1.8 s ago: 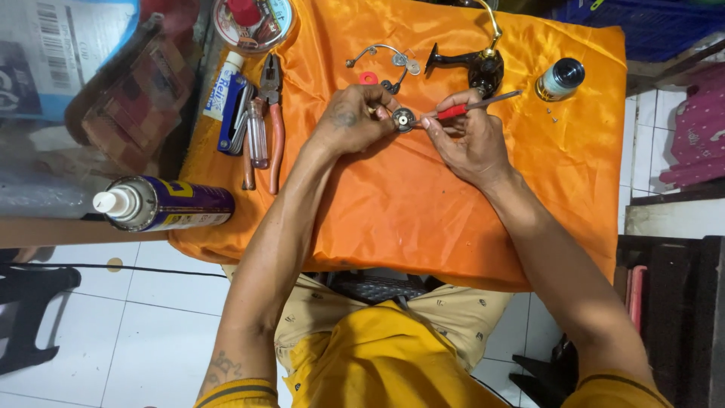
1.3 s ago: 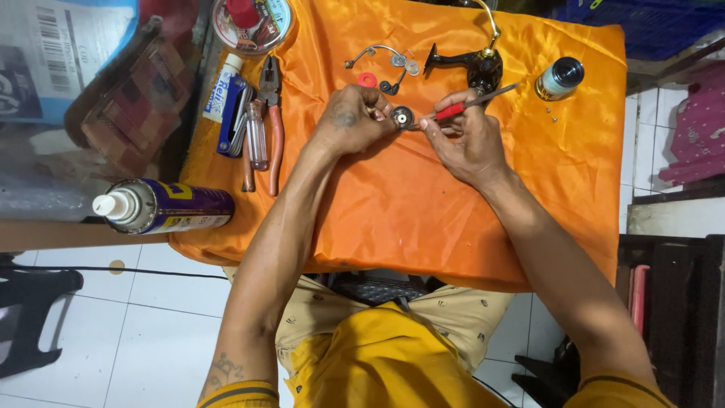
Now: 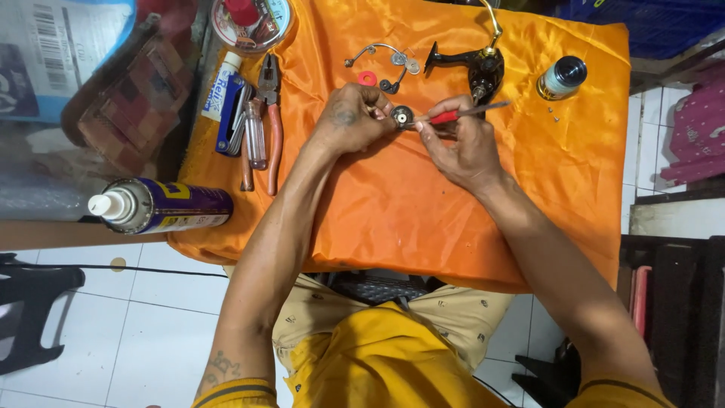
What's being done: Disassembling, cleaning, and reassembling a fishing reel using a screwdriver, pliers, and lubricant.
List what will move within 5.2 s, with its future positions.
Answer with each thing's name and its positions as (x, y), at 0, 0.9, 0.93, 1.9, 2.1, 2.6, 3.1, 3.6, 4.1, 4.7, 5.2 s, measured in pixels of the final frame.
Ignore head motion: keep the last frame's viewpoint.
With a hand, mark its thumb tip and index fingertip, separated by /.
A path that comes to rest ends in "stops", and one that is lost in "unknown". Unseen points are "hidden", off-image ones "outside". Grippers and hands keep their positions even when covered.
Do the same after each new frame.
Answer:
left hand: (388, 121)/(391, 117) (395, 131)/(402, 110) stops

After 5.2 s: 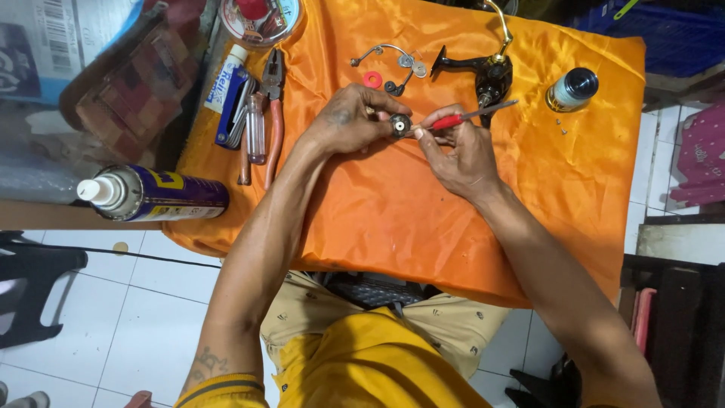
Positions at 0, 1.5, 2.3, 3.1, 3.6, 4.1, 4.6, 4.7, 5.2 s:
red-handled screwdriver: (461, 118) (467, 110) (465, 109) (466, 107) (471, 104) (467, 105) (469, 104) (474, 103) (467, 106)
right hand: (421, 130)/(425, 123) (424, 124)/(431, 115) (424, 125)/(431, 116) (423, 122)/(430, 113) (430, 122)/(436, 111) (419, 120)/(431, 113) (428, 121)/(435, 112) (429, 114)/(438, 105) (425, 123)/(432, 114)

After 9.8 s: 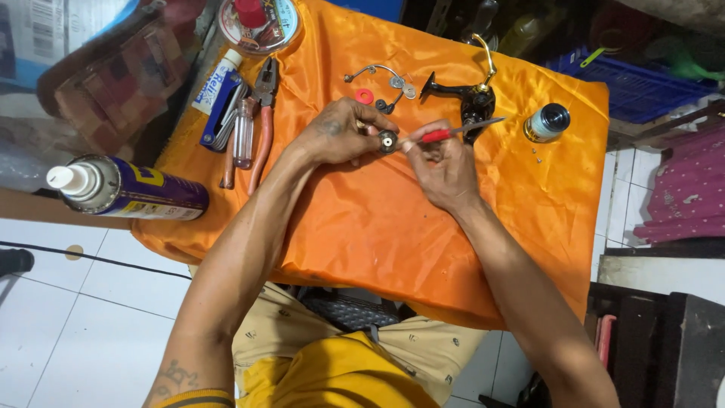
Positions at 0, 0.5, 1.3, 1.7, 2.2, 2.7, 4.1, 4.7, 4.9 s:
red-handled screwdriver: (450, 133) (451, 130) (485, 127) (465, 125) (463, 139) (462, 136) (449, 140) stops
left hand: (377, 150)/(394, 131) (375, 148)/(393, 129) (383, 135)/(396, 120) (389, 137)/(397, 130) (388, 150)/(399, 129) stops
right hand: (406, 143)/(412, 136) (407, 144)/(414, 137) (428, 129)/(441, 117) (417, 139)/(426, 128) (415, 141)/(423, 138) (417, 141)/(422, 137) (405, 147)/(410, 142) stops

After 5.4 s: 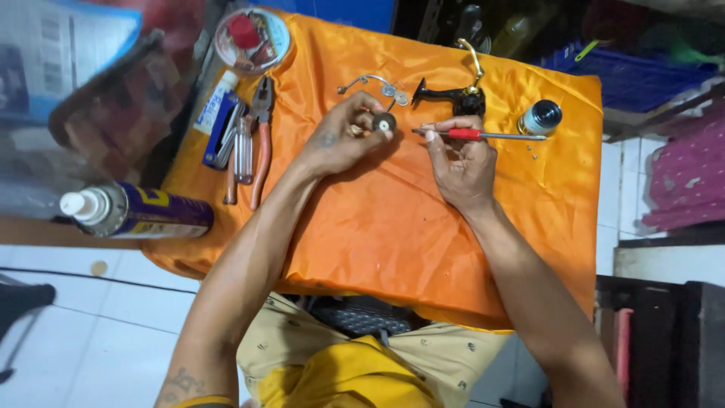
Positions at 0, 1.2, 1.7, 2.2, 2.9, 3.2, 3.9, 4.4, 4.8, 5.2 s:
small round black reel part with metal hub: (384, 124) (387, 134) (384, 135) (389, 152) stops
red-handled screwdriver: (478, 135) (451, 148) (453, 138) (464, 131) (450, 137) (451, 137) (452, 132) (451, 133) (453, 139) (449, 141)
left hand: (386, 135)/(383, 113) (375, 129)/(390, 129) (376, 131)/(389, 130) (384, 151)/(387, 148) (378, 150)/(383, 145) stops
right hand: (428, 131)/(436, 127) (405, 149)/(410, 145) (408, 142)/(407, 142) (414, 143)/(422, 132) (409, 152)/(413, 146) (409, 148)/(413, 143) (412, 140)/(415, 137) (411, 141)/(413, 139) (412, 146)/(415, 144) (406, 151)/(410, 147)

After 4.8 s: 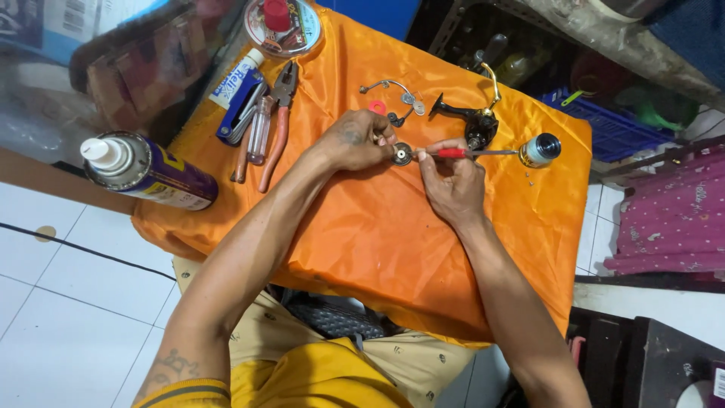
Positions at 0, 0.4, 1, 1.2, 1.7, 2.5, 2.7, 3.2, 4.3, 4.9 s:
red-handled screwdriver: (466, 153) (461, 154) (466, 148) (465, 150) (463, 153) (460, 156) (462, 153) (462, 151) (457, 155) (452, 158)
left hand: (388, 150)/(392, 149) (391, 151)/(393, 149) (391, 150)/(391, 151) (392, 154)/(391, 155) (395, 151)/(410, 143) stops

